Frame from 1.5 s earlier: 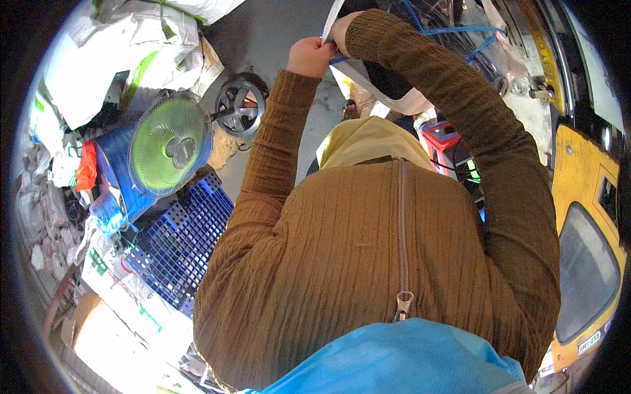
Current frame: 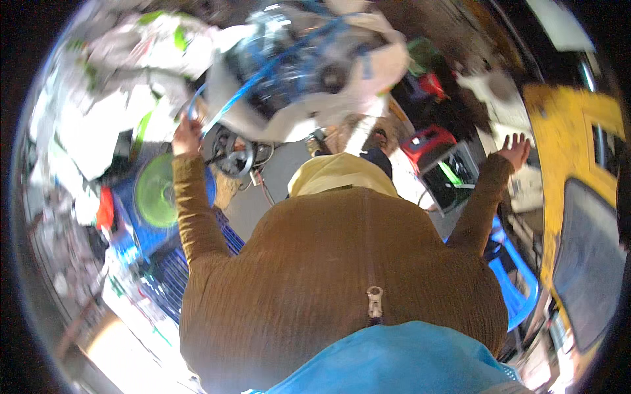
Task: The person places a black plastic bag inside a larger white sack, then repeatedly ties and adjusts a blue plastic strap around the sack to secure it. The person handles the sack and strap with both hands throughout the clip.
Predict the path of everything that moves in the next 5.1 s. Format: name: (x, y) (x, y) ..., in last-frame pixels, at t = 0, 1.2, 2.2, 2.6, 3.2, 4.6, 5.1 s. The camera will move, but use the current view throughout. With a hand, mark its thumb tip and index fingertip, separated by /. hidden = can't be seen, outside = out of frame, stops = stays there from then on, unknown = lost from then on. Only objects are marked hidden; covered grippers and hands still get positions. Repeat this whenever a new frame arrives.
white woven sack filled with bagged black plastic parts: (308, 71) (306, 70) (329, 65) (327, 65) (321, 68) (294, 82) (261, 100)
blue plastic strap: (246, 87) outside (282, 56) (284, 50) (282, 60) (275, 40) (164, 112)
left hand: (183, 114)/(196, 125) (243, 41)/(257, 37) (249, 58)/(254, 52) (250, 53)/(254, 45) (253, 54)/(261, 49) (260, 57)/(269, 52) (230, 82)/(239, 72)

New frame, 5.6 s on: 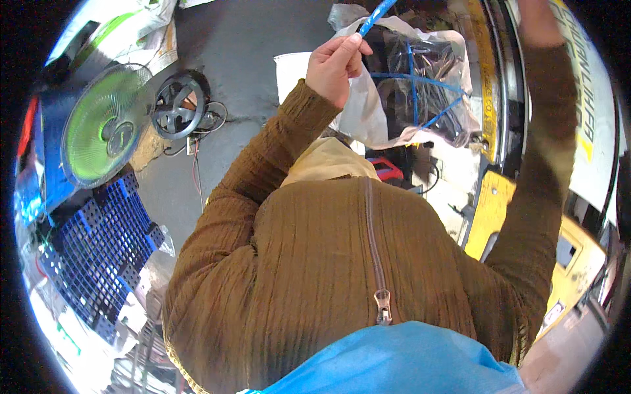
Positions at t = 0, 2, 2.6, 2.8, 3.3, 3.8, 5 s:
white woven sack filled with bagged black plastic parts: (399, 87) (455, 80) (449, 85) (444, 83) (458, 105) (435, 95) (392, 90)
blue plastic strap: (375, 18) (489, 62) (498, 84) (492, 88) (479, 87) (483, 93) (470, 114)
small black cutter: hidden hidden hidden hidden hidden (497, 216) (450, 194)
left hand: (352, 37)/(364, 53) (494, 79)/(492, 88) (494, 95)/(489, 104) (487, 96)/(482, 105) (481, 93)/(475, 103) (468, 89)/(462, 98) (466, 125)/(449, 114)

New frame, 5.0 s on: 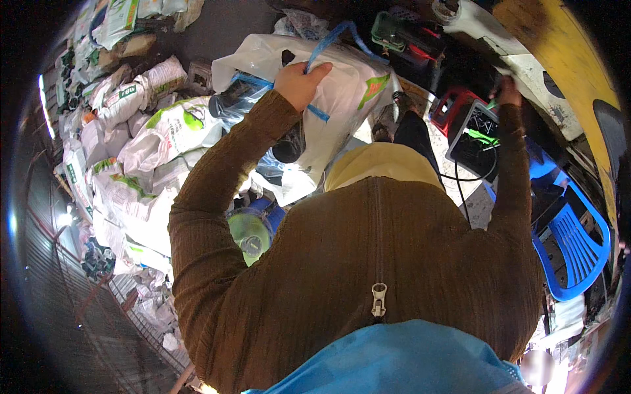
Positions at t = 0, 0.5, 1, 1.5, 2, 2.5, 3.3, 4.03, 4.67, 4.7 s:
white woven sack filled with bagged black plastic parts: (301, 110) (301, 110) (301, 110) (301, 110) (301, 110) (301, 110) (289, 112) (292, 106) (259, 132) (259, 132)
blue plastic strap: (325, 43) (331, 57) (334, 56) (335, 47) (338, 48) (279, 83) (202, 150) (253, 121) stops
small black cutter: (496, 91) (341, 62) (334, 73) (464, 62) (537, 86) (539, 88) (543, 91) stops
left hand: (332, 67)/(316, 84) (329, 78)/(315, 89) (330, 77)/(319, 84) (325, 73)/(311, 82) (327, 71)/(310, 84) (273, 106)/(275, 103) (214, 171)/(226, 169) (256, 147)/(275, 149) stops
right hand: (498, 79)/(499, 76) (357, 68)/(354, 60) (354, 73)/(351, 69) (467, 70)/(465, 67) (537, 86)/(538, 85) (283, 86)/(293, 89) (323, 69)/(320, 71) (346, 63)/(338, 65) (350, 45)/(332, 60) (350, 41)/(329, 49)

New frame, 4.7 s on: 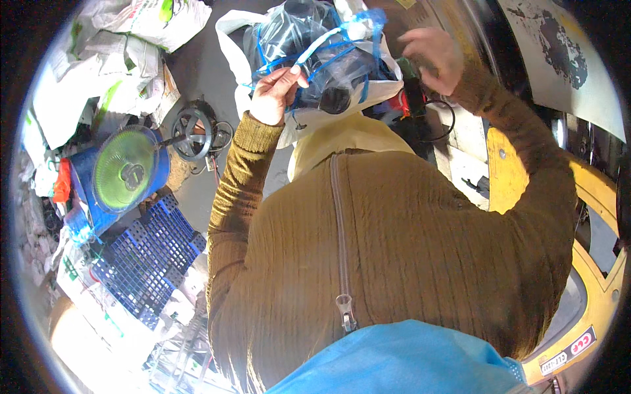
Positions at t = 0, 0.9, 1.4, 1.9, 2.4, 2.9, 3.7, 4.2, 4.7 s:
blue plastic strap: (317, 45) (454, 54) (373, 19) (344, 46) (335, 40) (257, 45) (230, 17) stops
small black cutter: (479, 187) (479, 187) (479, 187) (479, 187) (470, 186) (464, 133) (217, 45) (226, 39) (205, 33)
left hand: (296, 68)/(302, 85) (360, 54)/(357, 50) (378, 33)/(374, 51) (344, 13)/(345, 33) outside/(321, 15) (179, 25)/(188, 26) (222, 34)/(218, 34) (221, 30)/(219, 34) (222, 29)/(219, 35)
right hand: (419, 73)/(404, 64) outside/(527, 3) outside (414, 87)/(409, 78) (466, 180)/(465, 178) (472, 125)/(469, 121) (249, 34)/(251, 28) (247, 34)/(249, 28) (236, 31)/(244, 27)

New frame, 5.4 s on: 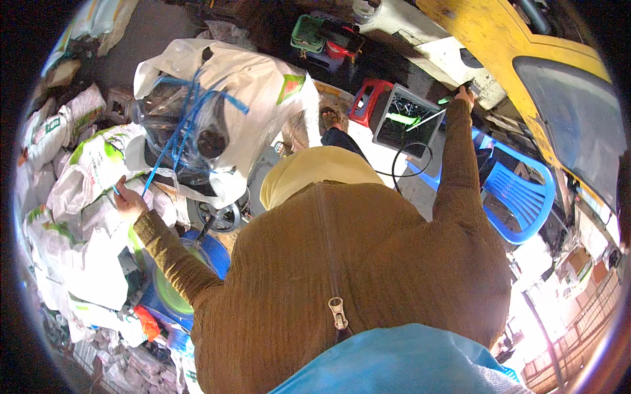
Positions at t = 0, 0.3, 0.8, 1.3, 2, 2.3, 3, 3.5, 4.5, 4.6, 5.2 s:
white woven sack filled with bagged black plastic parts: (222, 113) (222, 113) (222, 113) (209, 129) (178, 145) (149, 182) (172, 154) (180, 144) (181, 138) (182, 137) (196, 124)
blue plastic strap: (173, 143) (169, 157) (124, 209) (186, 141) (185, 123) (93, 137) (183, 149) (190, 140) (187, 138) (186, 138) (203, 138)
small black cutter: (467, 86) (458, 66) (280, 188) hidden hidden hidden hidden hidden hidden hidden hidden
left hand: (118, 186)/(121, 178) (125, 205)/(120, 195) (94, 222)/(103, 207) (145, 145)/(147, 148) (148, 154)/(147, 148) (125, 158)/(121, 146) (169, 164)/(179, 161) (178, 164)/(189, 160) (172, 155)/(180, 155) (171, 155)/(178, 155) (181, 155)/(186, 156)
right hand: (453, 86)/(457, 86) (460, 70)/(462, 69) (132, 173)/(114, 164) (94, 157)/(96, 152) (167, 136)/(172, 131) (113, 155)/(115, 149) (170, 124)/(174, 116) (177, 111)/(186, 105) (181, 113)/(184, 109) (183, 115)/(185, 110) (193, 97)/(195, 90)

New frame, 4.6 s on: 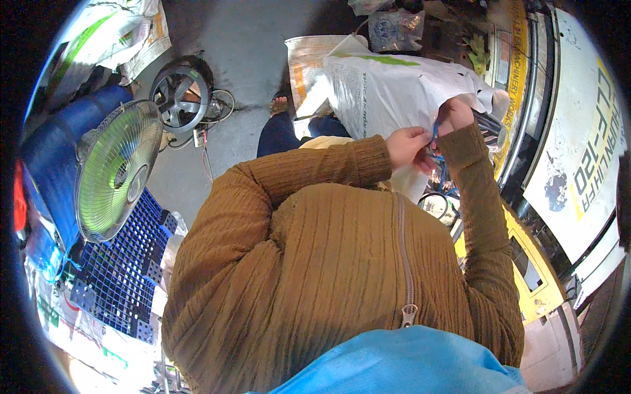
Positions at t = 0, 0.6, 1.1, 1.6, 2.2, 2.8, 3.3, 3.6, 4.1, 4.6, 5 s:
white woven sack filled with bagged black plastic parts: (408, 103) (410, 106) (408, 103) (410, 109) (420, 123) (426, 148) (452, 159) (454, 158) stops
blue plastic strap: (436, 138) (432, 151) (436, 146) (427, 134) (423, 86) (445, 59) (447, 120) (450, 134) (459, 147) stops
left hand: (429, 134)/(432, 145) (428, 144)/(431, 153) (428, 144)/(435, 150) (426, 147)/(434, 144) (418, 90)/(421, 81) (434, 79)/(434, 71) (435, 66)/(434, 73) (449, 84)/(445, 87) (474, 127)/(469, 133) (478, 139)/(475, 147) (483, 136)/(476, 142)
right hand: (433, 106)/(431, 100) (441, 106)/(441, 101) (438, 115)/(432, 116) (431, 91)/(426, 94) (426, 108)/(425, 94) (436, 74)/(435, 78) (474, 163)/(474, 157) (466, 154)/(467, 152) (456, 158)/(459, 156) (456, 157)/(455, 154) (458, 149)/(460, 146)

